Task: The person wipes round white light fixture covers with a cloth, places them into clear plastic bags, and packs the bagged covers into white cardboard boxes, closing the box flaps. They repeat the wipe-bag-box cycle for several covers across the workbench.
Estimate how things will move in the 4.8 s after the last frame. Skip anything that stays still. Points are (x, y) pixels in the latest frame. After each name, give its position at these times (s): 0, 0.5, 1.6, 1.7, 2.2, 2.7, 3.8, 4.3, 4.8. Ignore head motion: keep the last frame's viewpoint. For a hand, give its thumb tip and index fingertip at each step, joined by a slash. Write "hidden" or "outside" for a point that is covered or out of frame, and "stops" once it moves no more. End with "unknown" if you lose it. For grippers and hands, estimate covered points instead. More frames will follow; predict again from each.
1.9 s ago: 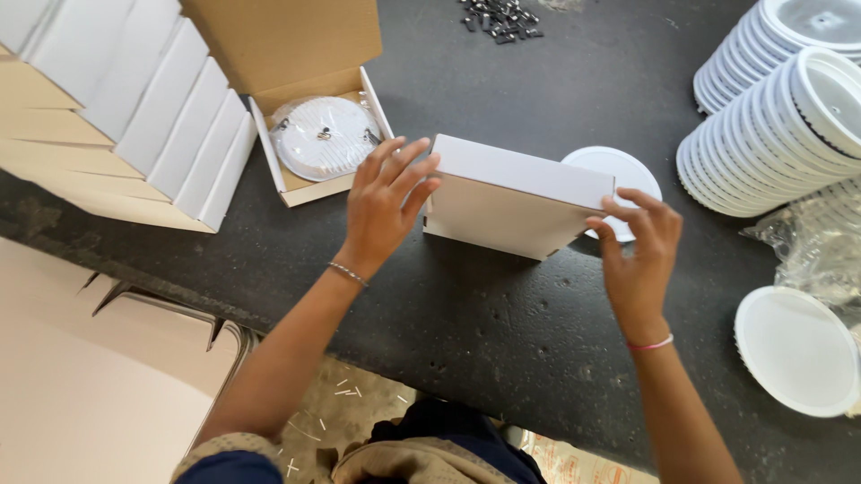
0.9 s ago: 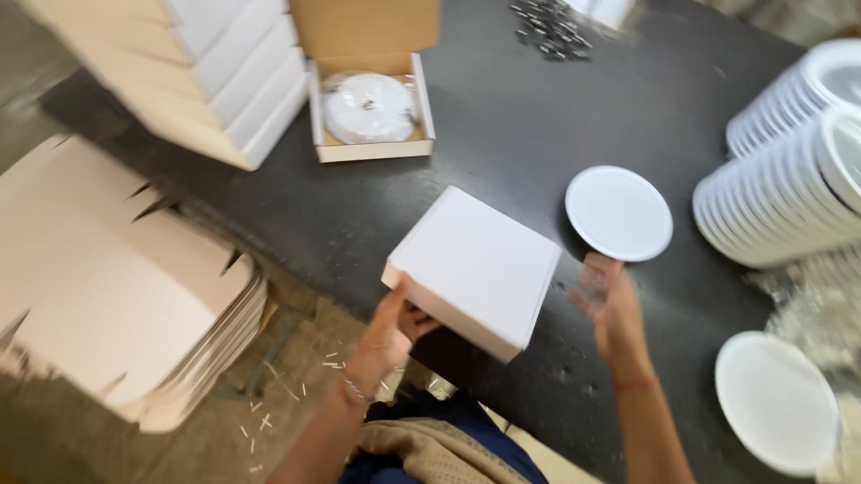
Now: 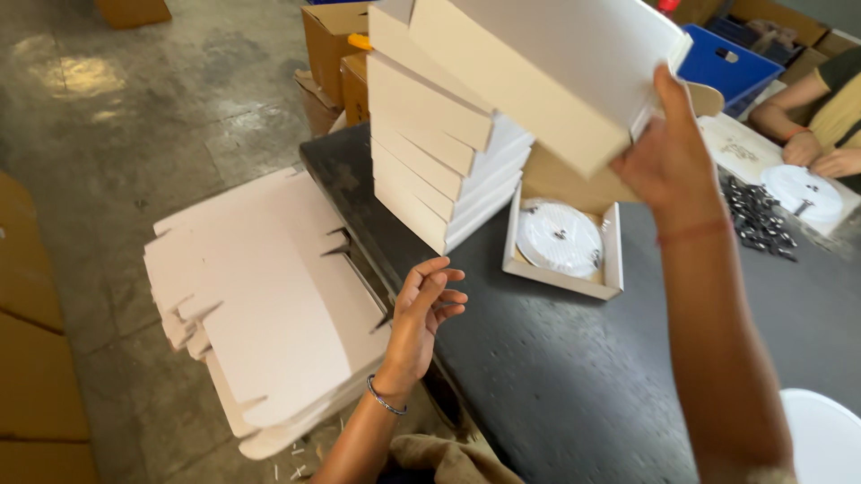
white cardboard box: (552, 67) (492, 27) (467, 84) (467, 84) (518, 85) (406, 59) hidden hidden hidden
white cardboard box with brown interior: (565, 229) (565, 229) (565, 229) (565, 229) (565, 229) (565, 229) (572, 217) (602, 357) (607, 365)
stack of white boxes: (444, 148) (444, 148) (446, 164) (445, 168) (472, 169) (404, 151) (373, 144) stops
left hand: (439, 277)/(449, 262) (396, 241)/(403, 234) (334, 107)/(353, 114) (342, 139)/(366, 152) (375, 182)/(369, 181) (327, 151)/(330, 147) (356, 154)/(328, 129) (555, 261)/(534, 207) (597, 235)/(577, 223)
right hand: (664, 77)/(622, 73) (554, 56)/(593, 21) (520, 192)/(516, 199) (522, 191)/(520, 198) (525, 192)/(518, 195) (472, 191)/(471, 198) (535, 235)/(544, 245) (626, 419)/(637, 433) (758, 354)/(776, 353)

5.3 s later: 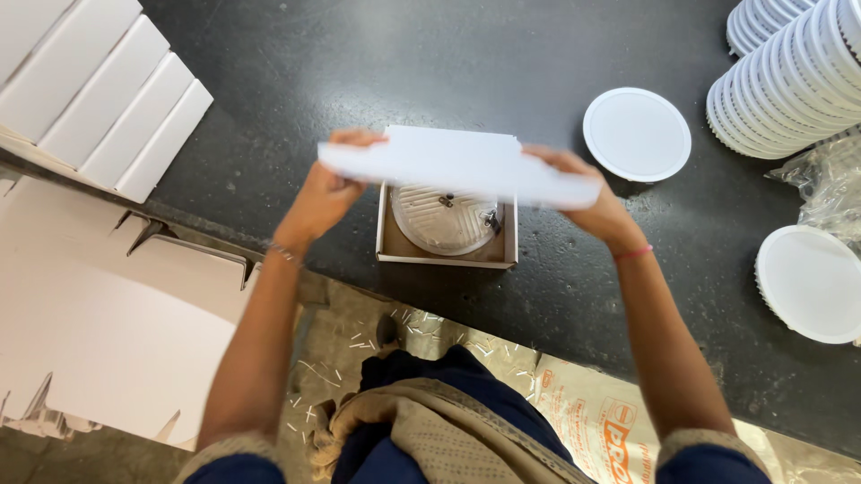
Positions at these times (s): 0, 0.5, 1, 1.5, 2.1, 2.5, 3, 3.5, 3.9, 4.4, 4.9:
white cardboard box with brown interior: (448, 195) (449, 211) (458, 170) (459, 89) (461, 79) (462, 79) (461, 88) (460, 176) (488, 200) (559, 234) (498, 270)
left hand: (377, 186)/(384, 145) (386, 278)/(387, 231) (384, 186)/(345, 115) (382, 50)/(374, 30) outside/(378, 3) (382, 5)/(378, 3) (391, 75)/(380, 60) (362, 214)/(363, 194) (408, 233)/(430, 235) (506, 295)/(511, 296) (398, 251)/(415, 246)
right hand: (540, 195)/(526, 153) (506, 289)/(510, 220) (540, 198)/(556, 142) (563, 69)/(563, 49) (569, 18)/(568, 22) (564, 25)/(562, 9) (564, 74)/(557, 73) (545, 153)/(509, 166) (573, 220)/(544, 213) (620, 264)/(586, 251) (575, 263)/(540, 253)

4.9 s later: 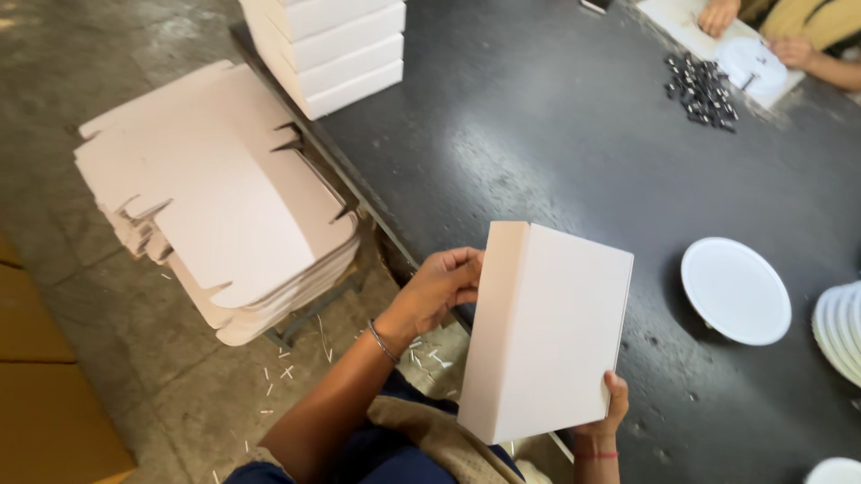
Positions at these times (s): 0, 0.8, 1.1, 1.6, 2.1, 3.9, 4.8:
white cardboard box with brown interior: (545, 329) outside outside hidden hidden hidden hidden
stack of white boxes: (330, 51) (330, 51) (330, 51) outside outside hidden hidden
left hand: (480, 257)/(494, 262) (319, 115)/(314, 97) outside outside outside (435, 220)/(426, 183) (747, 467)/(749, 431)
right hand: (615, 372)/(583, 346) outside outside outside outside (656, 353)/(632, 352) outside

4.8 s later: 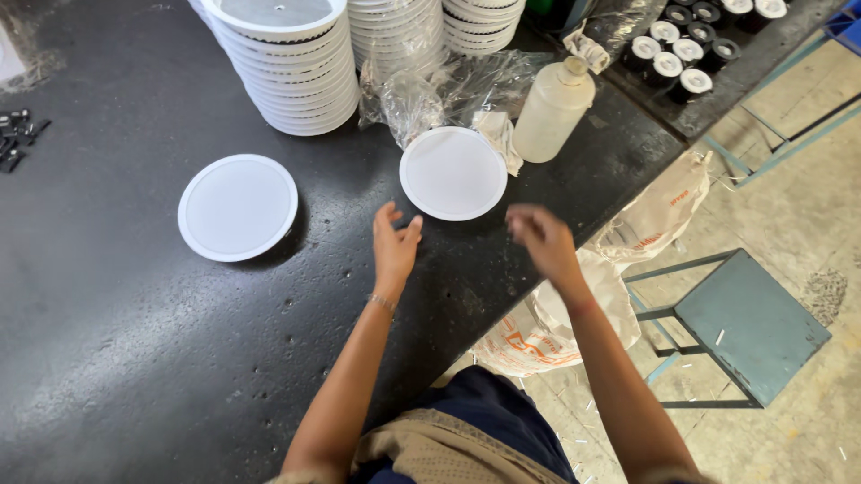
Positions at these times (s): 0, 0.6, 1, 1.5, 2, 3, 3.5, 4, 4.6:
round white light cover: (453, 173) (424, 207) (417, 215) stops
round white light cover: (238, 207) (238, 207) (238, 207) (238, 207) (238, 207) (247, 205) (260, 287) (260, 290) (273, 258)
white wiping cloth: (499, 137) (506, 144) (425, 229) (422, 183) (409, 189) (419, 202) (260, 332) (313, 254) (404, 252)
left hand: (417, 219)/(392, 204) (391, 240)/(374, 224) (385, 246)/(369, 225) (390, 251)/(373, 227) (391, 247)/(374, 229) (234, 243)/(208, 241) (199, 356)/(228, 321) (238, 333)/(221, 316) (246, 306)/(227, 289)
right hand: (517, 222)/(511, 213) (515, 139)/(518, 142) (449, 234)/(442, 214) (415, 202)/(399, 174) (411, 210)/(394, 182) (427, 201)/(411, 184) (273, 351)/(234, 338) (293, 267)/(284, 230) (450, 259)/(412, 240)

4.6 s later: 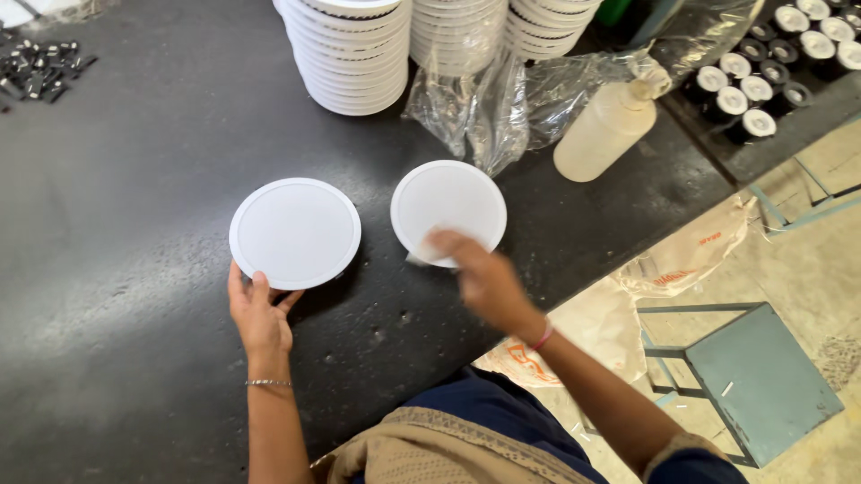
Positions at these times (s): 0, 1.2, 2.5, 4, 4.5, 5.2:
round white light cover: (295, 233) (313, 193) (313, 193) (313, 193) (313, 193) (312, 177)
white wiping cloth: (428, 251) (544, 213) stops
clear plastic bag: hidden (369, 279) (330, 363) (237, 350) (248, 351) (197, 388)
left hand: (260, 275)/(244, 254) (321, 283)/(320, 268) (239, 352)/(236, 354) (96, 429)/(82, 418) (221, 302)/(186, 274) (313, 361)/(276, 327)
right hand: (472, 266)/(437, 241) (418, 393)/(391, 380) (280, 358)/(235, 333) (260, 350)/(233, 309) (325, 355)/(317, 321) (355, 180)/(349, 171)

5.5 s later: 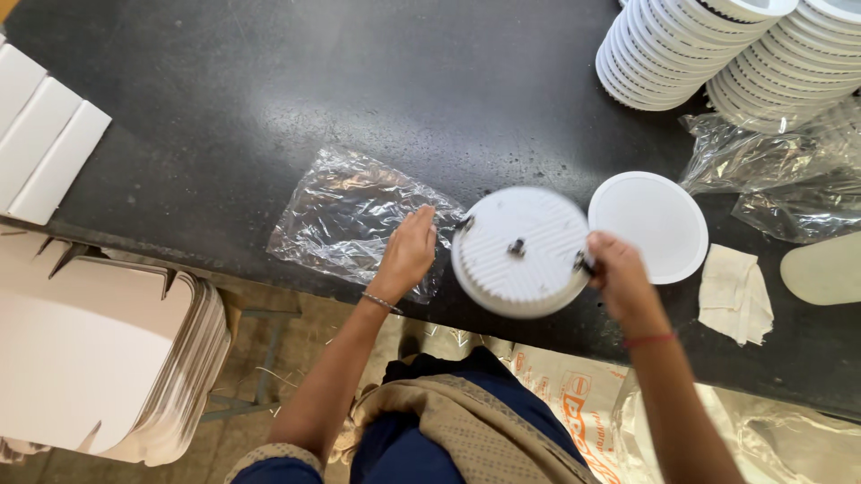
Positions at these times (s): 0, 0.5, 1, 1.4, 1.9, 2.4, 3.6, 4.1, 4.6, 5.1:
round white light cover: (522, 251) (475, 267) (412, 229) (367, 197) (353, 192) (432, 218) (471, 274) (471, 274) (472, 264) (395, 192)
clear plastic bag: (361, 223) (375, 218) (352, 201) (349, 192) (363, 200) (438, 183) (475, 256) (474, 259) (473, 261) (388, 190)
left hand: (433, 227)/(432, 209) (467, 235)/(465, 212) (447, 217)/(447, 193) (437, 223)/(444, 192) (377, 242)/(387, 216) (390, 180)/(400, 177) (473, 194)/(473, 175) (484, 218)/(478, 191) (450, 220)/(473, 217) (413, 195)/(417, 165)
right hand: (594, 235)/(582, 239) (529, 251)/(512, 251) (471, 239)/(460, 235) (441, 205)/(432, 196) (425, 208)/(436, 184) (551, 193)/(553, 173) (491, 217)/(488, 231) (496, 216)/(496, 233) (492, 220)/(488, 227) (447, 185)/(443, 187)

